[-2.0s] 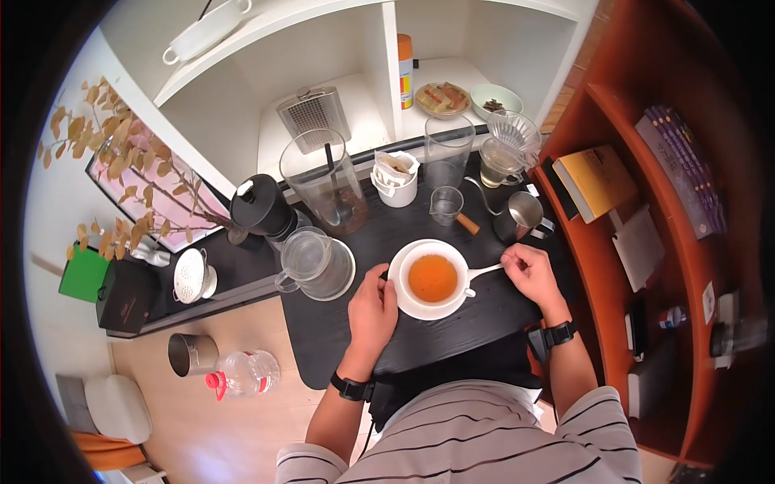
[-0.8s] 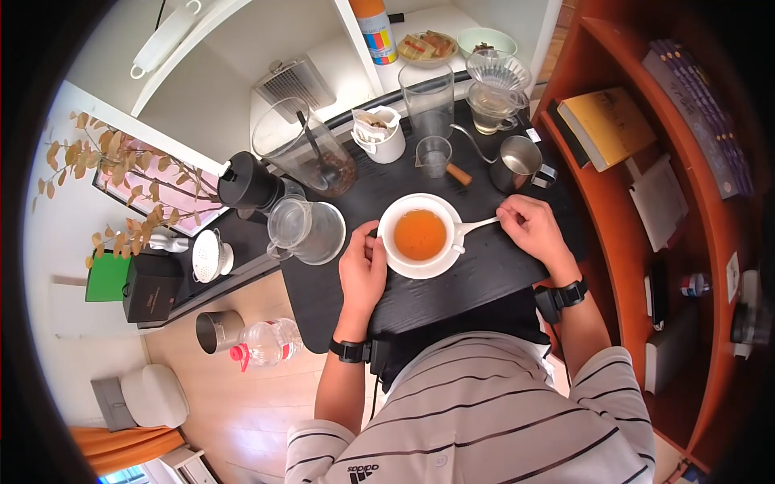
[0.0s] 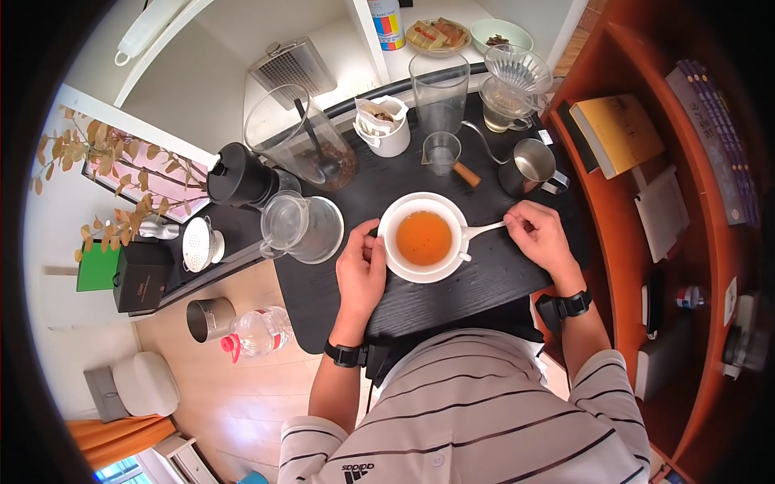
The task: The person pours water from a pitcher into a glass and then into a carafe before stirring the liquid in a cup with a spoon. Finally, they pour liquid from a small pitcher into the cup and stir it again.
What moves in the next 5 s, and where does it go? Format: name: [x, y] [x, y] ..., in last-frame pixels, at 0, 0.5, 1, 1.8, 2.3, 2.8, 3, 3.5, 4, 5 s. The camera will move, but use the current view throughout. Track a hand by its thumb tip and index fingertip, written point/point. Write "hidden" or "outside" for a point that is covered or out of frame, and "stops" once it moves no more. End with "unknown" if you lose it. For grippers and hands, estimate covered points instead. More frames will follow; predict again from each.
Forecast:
white teacup: [424, 234] [424, 234] [423, 234] [423, 235] [423, 235] [448, 224] [481, 215] [575, 177] [592, 155] [579, 148]
right hand: [507, 219]/[512, 222] [476, 253]/[486, 245] [459, 263]/[466, 254] [460, 256]/[456, 264] [463, 251]/[459, 258] [495, 241]/[487, 249] [527, 236]/[517, 246] [616, 204]/[606, 218] [634, 173]/[625, 190] [614, 150]/[617, 169]

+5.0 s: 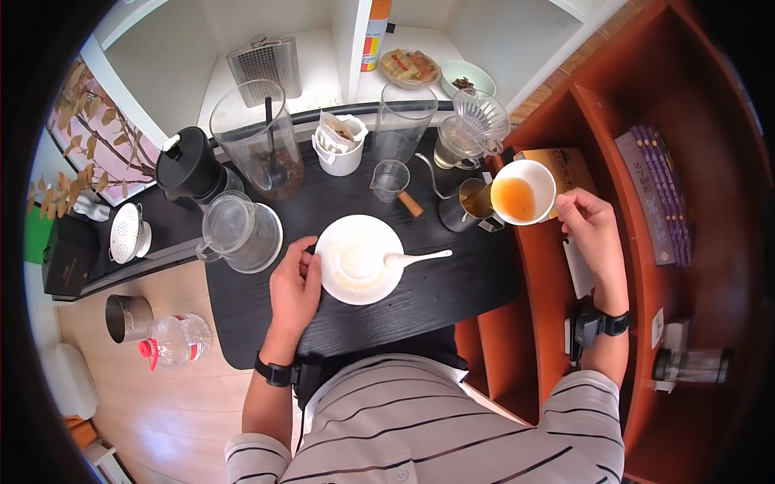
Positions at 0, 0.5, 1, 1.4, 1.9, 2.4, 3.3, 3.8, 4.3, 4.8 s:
white teacup: [524, 192] [522, 187] [515, 186] [509, 187] [410, 249] [349, 260] [360, 258] [350, 252] stops
left hand: [316, 256]/[314, 241] [316, 258]/[313, 240] [315, 258]/[312, 240] [315, 258]/[312, 240] [315, 260]/[310, 241] [314, 259]/[309, 241] [315, 258]/[310, 240] [315, 268]/[310, 262] [319, 263]/[318, 270] [309, 261]/[309, 267]
right hand: [557, 197]/[556, 213] [557, 196]/[562, 202] [553, 202]/[560, 202] [547, 207]/[552, 203] [466, 252]/[458, 256] [394, 265]/[389, 273] [403, 259]/[403, 265] [438, 256]/[442, 249] [506, 226]/[516, 224] [495, 217]/[492, 219]

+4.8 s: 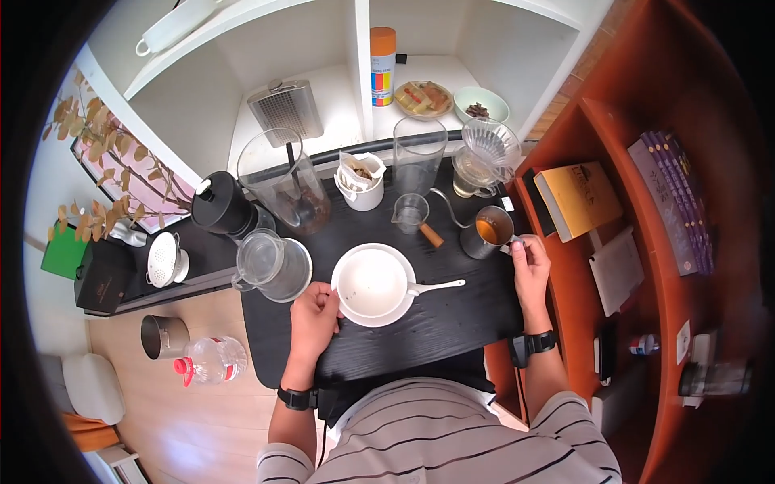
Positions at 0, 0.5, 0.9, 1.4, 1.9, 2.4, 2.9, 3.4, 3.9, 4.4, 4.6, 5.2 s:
steel gooseneck pitcher: [488, 232] [489, 232] [486, 236] [498, 243] [515, 238] [508, 227] [517, 219] [534, 212] [538, 206] [544, 195] [551, 191] [576, 177]
right hand: [514, 242]/[512, 244] [522, 234]/[517, 242] [517, 239]/[518, 256] [534, 238]/[538, 258] [562, 224]/[571, 249] [563, 207]/[576, 235] [577, 195]/[589, 226] [597, 186]/[608, 219] [604, 180]/[614, 211] [615, 169]/[626, 200] [624, 165]/[635, 199] [651, 155]/[658, 191]

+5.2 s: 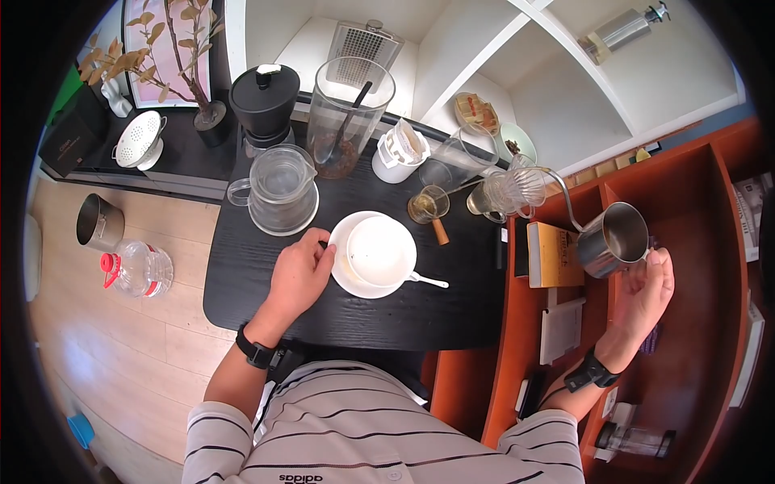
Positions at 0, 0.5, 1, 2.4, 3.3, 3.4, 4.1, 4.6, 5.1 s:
steel gooseneck pitcher: [613, 240] [578, 244] [502, 251] [618, 231] [495, 251] [494, 251] [575, 232] [548, 237] [498, 246]
right hand: [653, 249]/[648, 273] [617, 249]/[613, 273] [531, 250]/[530, 273] [659, 243]/[652, 268] [524, 248]/[526, 271] [524, 247]/[525, 270] [615, 236]/[611, 262] [587, 239]/[585, 265] [528, 243]/[531, 266]

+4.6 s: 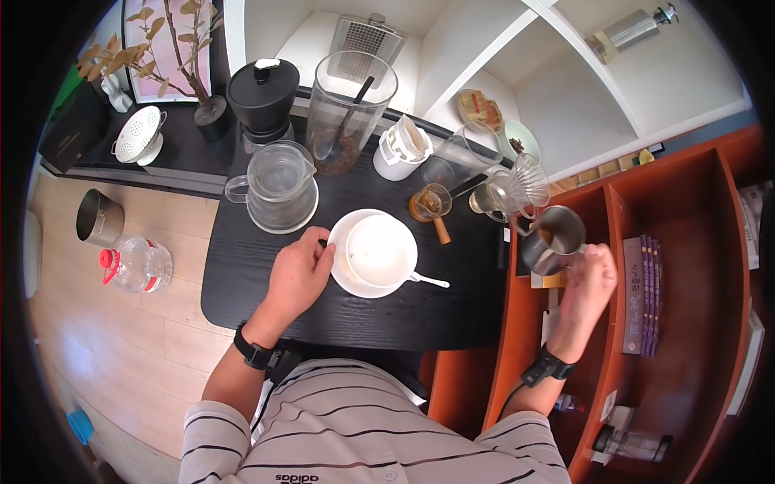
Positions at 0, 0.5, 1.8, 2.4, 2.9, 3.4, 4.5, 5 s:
steel gooseneck pitcher: [552, 240] [501, 247] [498, 246] [538, 239] [559, 243] [487, 259] stops
right hand: [591, 242]/[588, 268] [531, 244]/[534, 268] [529, 242]/[531, 266] [575, 240]/[575, 265] [595, 258]/[589, 275] [514, 271]/[506, 290] [509, 277]/[518, 275] [507, 277]/[515, 273]

